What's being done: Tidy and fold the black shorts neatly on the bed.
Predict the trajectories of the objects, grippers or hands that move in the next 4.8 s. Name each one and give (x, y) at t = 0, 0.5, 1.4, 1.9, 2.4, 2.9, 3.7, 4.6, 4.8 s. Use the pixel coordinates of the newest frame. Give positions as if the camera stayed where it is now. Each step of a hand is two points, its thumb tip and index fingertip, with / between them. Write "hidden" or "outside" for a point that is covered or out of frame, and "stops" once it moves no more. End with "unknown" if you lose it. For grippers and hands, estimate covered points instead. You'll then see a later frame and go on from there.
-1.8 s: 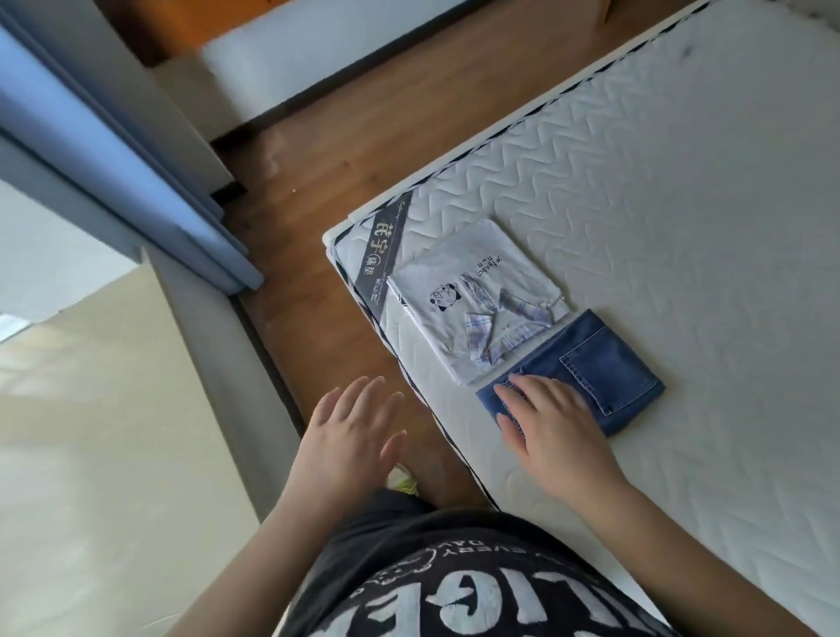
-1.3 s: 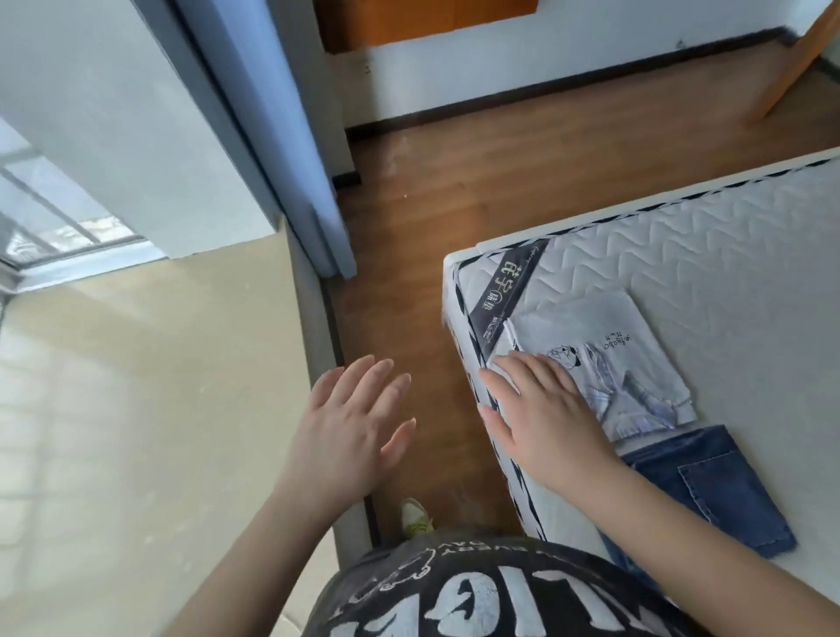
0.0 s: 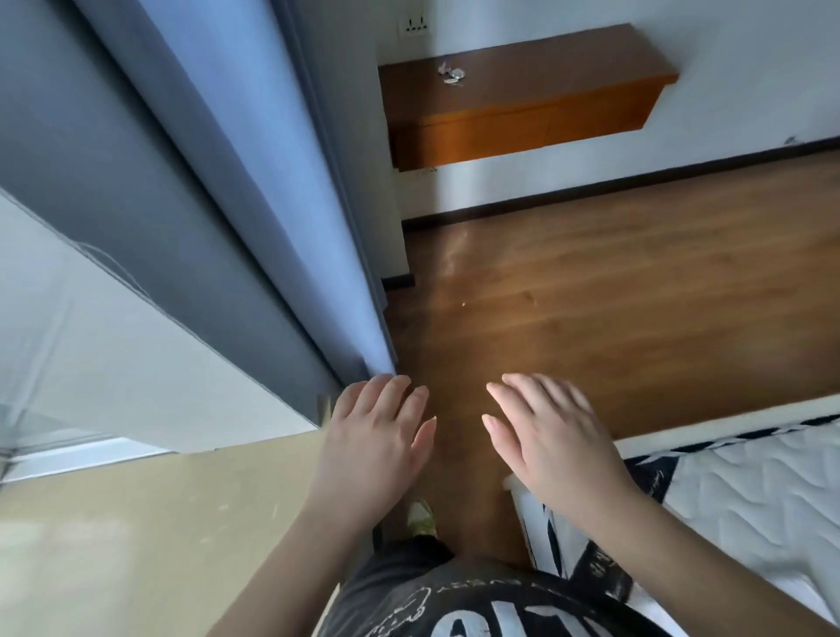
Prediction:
left hand: (425, 415)/(412, 392) (463, 239)/(459, 212) (629, 81)/(638, 61) (756, 45)/(772, 40) outside outside outside outside outside
right hand: (496, 414)/(503, 394) (504, 247)/(514, 240) (669, 72)/(685, 80) (786, 47)/(799, 69) outside outside outside outside outside

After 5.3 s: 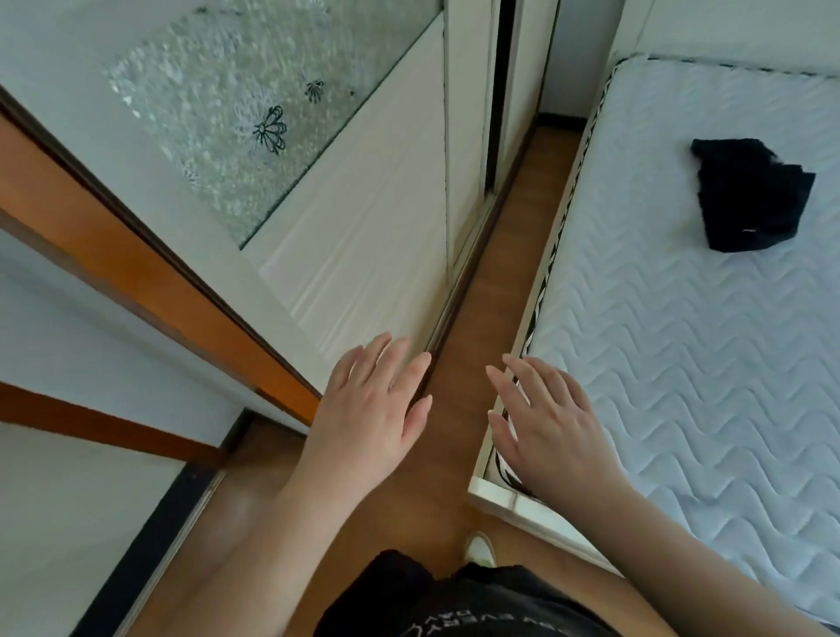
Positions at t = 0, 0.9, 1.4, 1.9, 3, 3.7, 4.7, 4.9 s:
left hand: (424, 393)/(418, 362) (433, 247)/(435, 228) (500, 158)/(497, 151) (614, 101)/(617, 97) (712, 77)/(734, 73) (728, 101)/(752, 101) (711, 224)/(749, 225) (710, 229)/(749, 231)
right hand: (497, 411)/(500, 375) (469, 255)/(482, 237) (539, 175)/(544, 174) (625, 130)/(640, 127) (728, 101)/(755, 99) (746, 124)/(774, 131) (698, 245)/(741, 248) (694, 249)/(738, 251)

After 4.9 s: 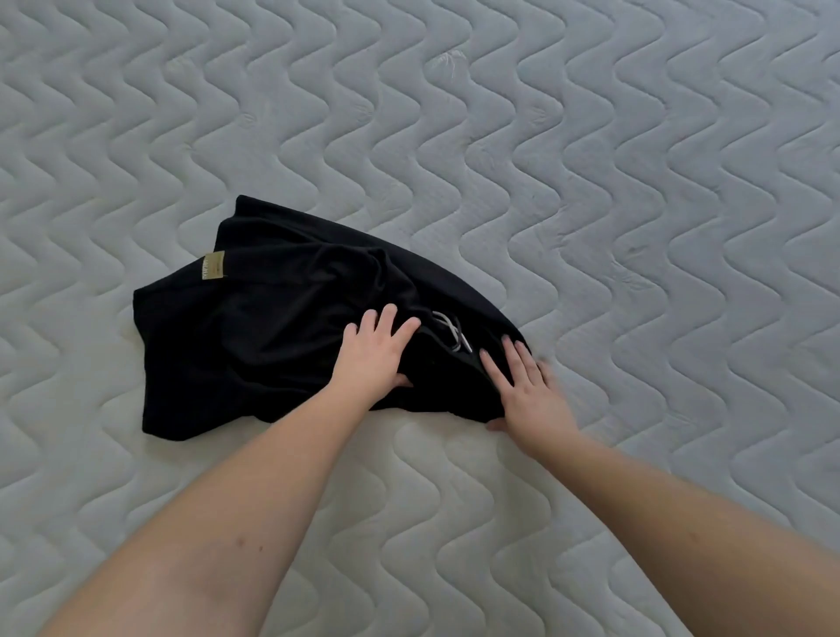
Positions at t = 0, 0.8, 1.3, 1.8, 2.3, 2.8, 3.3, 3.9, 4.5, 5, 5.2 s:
black shorts: (319, 323) (354, 495) outside hidden hidden (584, 636) outside hidden hidden hidden hidden
left hand: (409, 379)/(411, 316) (411, 601)/(430, 573) outside unknown
right hand: (484, 416)/(486, 346) outside/(618, 601) outside unknown

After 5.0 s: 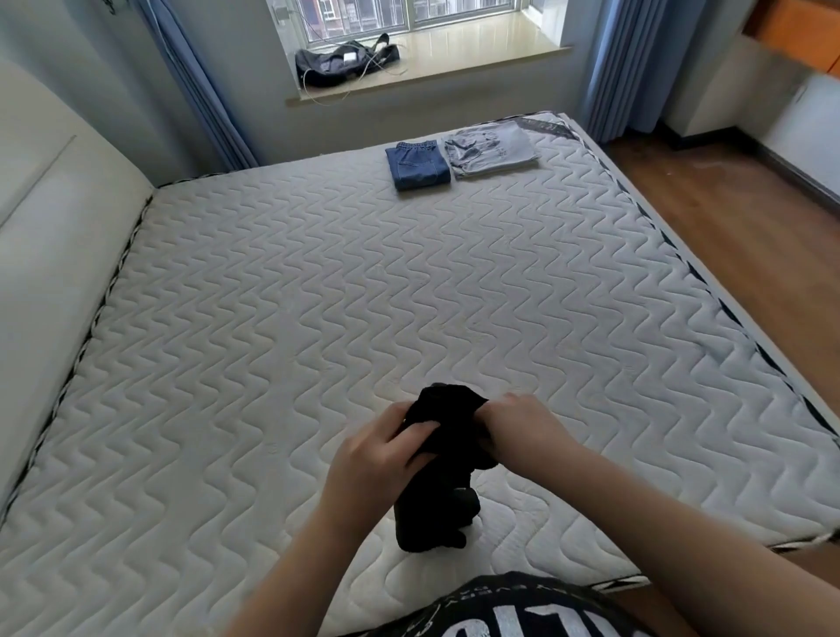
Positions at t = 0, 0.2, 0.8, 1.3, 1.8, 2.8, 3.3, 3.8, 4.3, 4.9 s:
black shorts: (441, 473) (434, 470) (444, 455) (440, 451) (435, 442) (468, 386) (509, 375) (500, 362) (504, 340) (519, 326)
left hand: (427, 434)/(430, 421) (412, 429)/(408, 413) (420, 422)/(420, 404) (416, 409)/(404, 394) (423, 378)/(395, 382) (406, 346)/(406, 286) (495, 342)/(485, 277) (516, 310)/(512, 277) (500, 274)/(499, 236) (453, 288)/(430, 252)
right hand: (475, 424)/(478, 429) (483, 409)/(489, 418) (470, 429)/(480, 420) (498, 401)/(507, 392) (488, 393)/(468, 380) (485, 328)/(501, 288) (500, 317)/(507, 280) (568, 376)/(558, 381) (599, 326)/(563, 359) (623, 311)/(620, 285)

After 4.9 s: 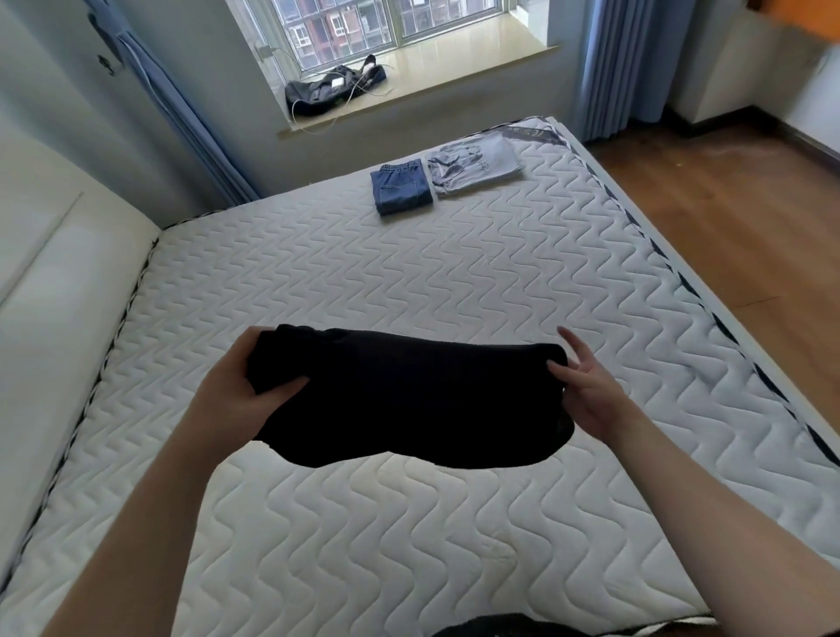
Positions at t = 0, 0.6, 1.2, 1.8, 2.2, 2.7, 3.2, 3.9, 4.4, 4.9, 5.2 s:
black shorts: (413, 398) (456, 410) (430, 483) (336, 527) (333, 499) (348, 491) (346, 496) (347, 491) (350, 499) (352, 489) (353, 491)
left hand: (307, 382)/(293, 341) (328, 425)/(322, 393) (322, 514)/(322, 487) (255, 572)/(250, 554) (235, 529)/(230, 526) (244, 520)/(223, 514) (331, 458)/(331, 440) (372, 439)/(371, 443) (367, 439)/(372, 422) (371, 407)/(363, 408) (371, 405)/(367, 408)
right hand: (547, 365)/(549, 333) (581, 339)/(581, 321) (544, 417)/(541, 402) (399, 443)/(396, 440) (357, 414)/(356, 413) (353, 417)/(360, 409) (407, 423)/(410, 420) (405, 447)/(406, 450) (415, 453)/(411, 441) (421, 407)/(422, 407) (423, 400)/(423, 402)

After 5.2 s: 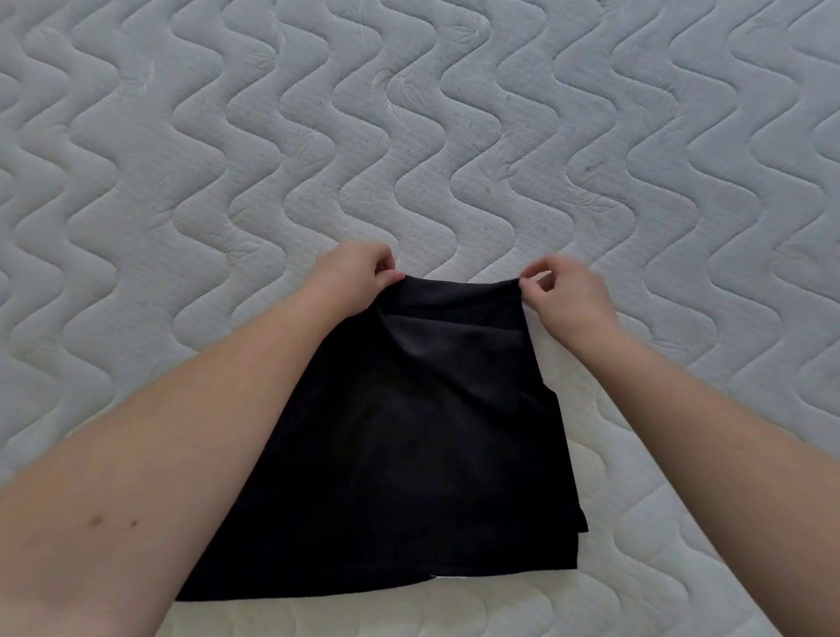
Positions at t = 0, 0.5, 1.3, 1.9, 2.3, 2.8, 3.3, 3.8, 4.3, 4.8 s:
black shorts: (365, 453) (365, 455) (358, 457) (363, 450) (362, 450) (362, 447) (366, 442) (351, 465) (323, 481) (313, 481)
left hand: (399, 270)/(388, 275) (405, 290)/(397, 288) (409, 275)/(397, 247) (417, 293)/(414, 286) (402, 278)/(395, 286) (391, 287)/(362, 269) (374, 279)/(372, 261) (374, 336)/(359, 320) (392, 488)/(397, 439) (391, 400)/(373, 356)
right hand: (525, 276)/(522, 279) (501, 287)/(513, 290) (523, 336)/(525, 323) (520, 291)/(525, 267) (507, 291)/(515, 276) (481, 297)/(492, 272) (489, 283)/(514, 275) (522, 320)/(514, 307) (564, 436)/(520, 400) (439, 401)/(436, 353)

